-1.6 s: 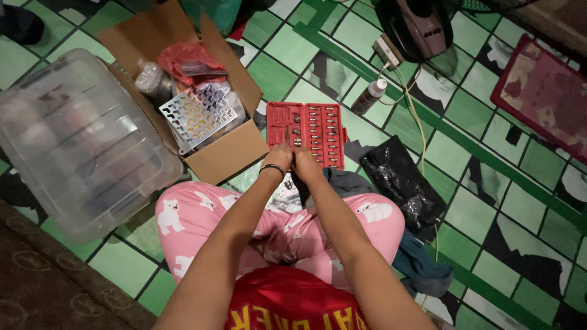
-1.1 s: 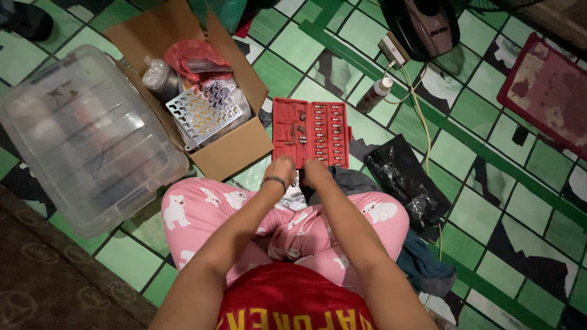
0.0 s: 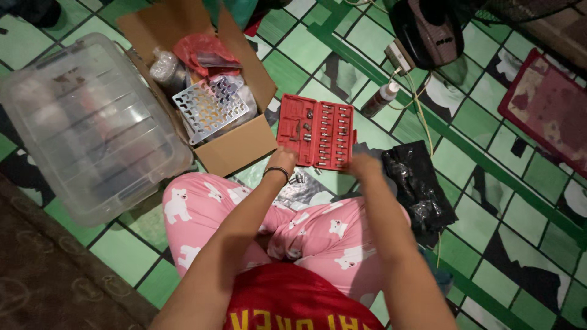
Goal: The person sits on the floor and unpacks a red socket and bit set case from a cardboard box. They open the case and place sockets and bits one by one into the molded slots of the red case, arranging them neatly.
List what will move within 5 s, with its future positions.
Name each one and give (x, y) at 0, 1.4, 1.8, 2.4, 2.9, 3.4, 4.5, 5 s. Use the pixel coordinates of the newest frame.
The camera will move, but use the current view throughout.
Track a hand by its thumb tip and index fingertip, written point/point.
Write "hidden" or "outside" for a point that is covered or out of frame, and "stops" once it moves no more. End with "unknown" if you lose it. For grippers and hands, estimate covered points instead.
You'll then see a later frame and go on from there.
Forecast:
left hand: (293, 159)/(293, 159) (300, 177)/(302, 175) (294, 176)/(300, 174) (284, 175)/(283, 150) (283, 155)/(275, 135) (273, 142)/(271, 132) (278, 154)/(269, 135) (276, 155)/(270, 134)
right hand: (352, 168)/(354, 163) (306, 147)/(304, 133) (305, 145)/(303, 139) (315, 178)/(311, 175) (309, 133)/(309, 122) (303, 135)/(304, 130) (293, 140)/(298, 136) (305, 159)/(306, 162)

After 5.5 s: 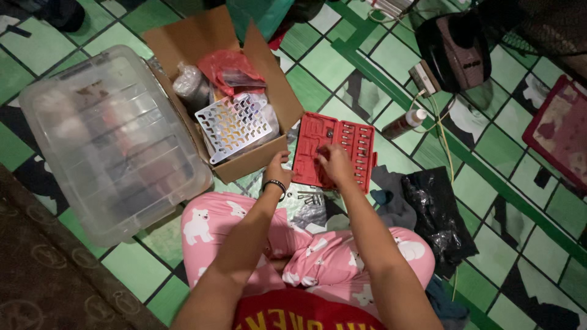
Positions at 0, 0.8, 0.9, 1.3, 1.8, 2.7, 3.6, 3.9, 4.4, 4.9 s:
red socket set case: (334, 152) (335, 153) (335, 152) (335, 150) (333, 151) (335, 153) (337, 133) (336, 125) (335, 128) (338, 129)
left hand: (293, 173)/(288, 153) (291, 172)/(289, 153) (291, 172)/(289, 153) (292, 172)/(289, 152) (292, 172)/(289, 153) (300, 176)/(295, 161) (306, 174)/(290, 143) (307, 180)/(302, 152) (311, 186)/(306, 157) (304, 187)/(312, 158)
right hand: (318, 157)/(322, 151) (337, 135)/(339, 131) (334, 135)/(333, 130) (333, 132)/(332, 131) (325, 130)/(328, 129) (345, 161)/(352, 158) (369, 155)/(370, 159) (351, 154)/(351, 152) (337, 159)/(347, 157) (327, 168)/(331, 166)

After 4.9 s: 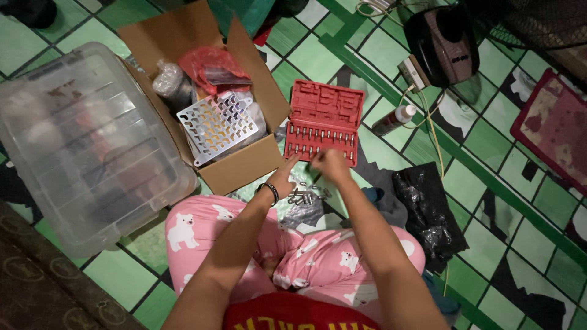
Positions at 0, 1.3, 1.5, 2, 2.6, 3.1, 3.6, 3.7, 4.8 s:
right hand: (315, 164)/(318, 162) (341, 162)/(346, 158) (334, 172)/(334, 168) (338, 161)/(340, 151) (339, 161)/(340, 155) stops

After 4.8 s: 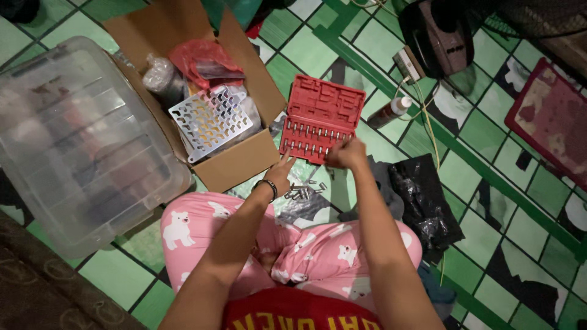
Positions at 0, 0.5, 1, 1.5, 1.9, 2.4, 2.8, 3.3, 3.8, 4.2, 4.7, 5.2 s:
right hand: (331, 156)/(334, 153) (327, 159)/(335, 160) (324, 155)/(328, 155) (325, 158)/(338, 159) (314, 157)/(330, 153) (331, 173)/(338, 170) (346, 163)/(350, 153) (349, 157)/(352, 152) (340, 188)/(343, 185) (317, 152)/(324, 154) (311, 153)/(322, 157) (311, 177)/(317, 170)

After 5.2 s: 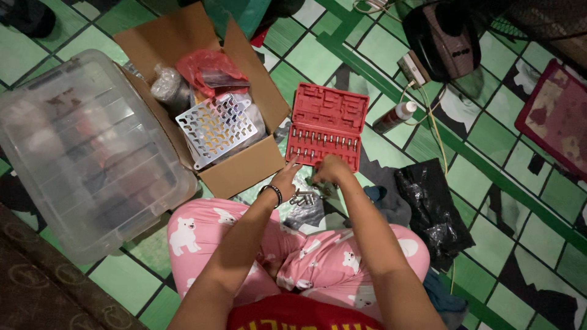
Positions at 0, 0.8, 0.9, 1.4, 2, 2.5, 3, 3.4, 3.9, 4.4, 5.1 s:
left hand: (289, 187)/(301, 165) (289, 187)/(301, 165) (289, 187)/(301, 166) (291, 189)/(303, 163) (290, 187)/(299, 159) (294, 186)/(302, 170) (304, 164)/(303, 164) (302, 162)/(303, 160) (297, 181)/(298, 177) (291, 185)/(295, 174) (291, 187)/(294, 177)
right hand: (316, 181)/(323, 174) (311, 160)/(320, 164) (315, 158)/(328, 163) (305, 161)/(316, 160) (310, 157)/(318, 160) (318, 177)/(324, 168) (318, 178)/(322, 174) (319, 179)/(322, 174) (301, 167)/(310, 166) (296, 169)/(300, 169) (293, 172)/(308, 171)

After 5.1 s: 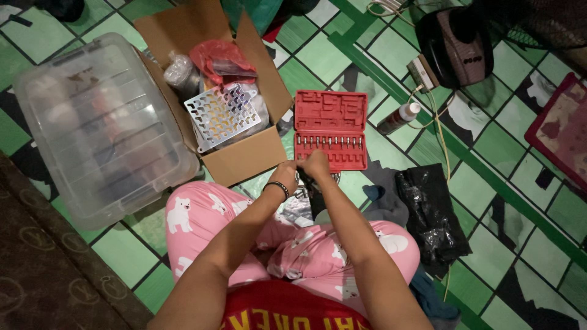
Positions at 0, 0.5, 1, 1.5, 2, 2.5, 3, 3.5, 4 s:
left hand: (292, 176)/(296, 167) (294, 180)/(298, 162) (302, 155)/(302, 148) (303, 134)/(302, 133) (306, 132)/(297, 124) (302, 136)/(303, 134) (305, 134)/(305, 130) (319, 167)/(316, 162) (309, 138)/(306, 138)
right hand: (295, 162)/(311, 163) (301, 167)/(315, 166) (309, 147)/(314, 146) (316, 135)/(315, 141) (304, 136)/(312, 138) (317, 177)/(321, 171) (316, 145)/(324, 145) (318, 144)/(325, 148) (324, 170)/(331, 165)

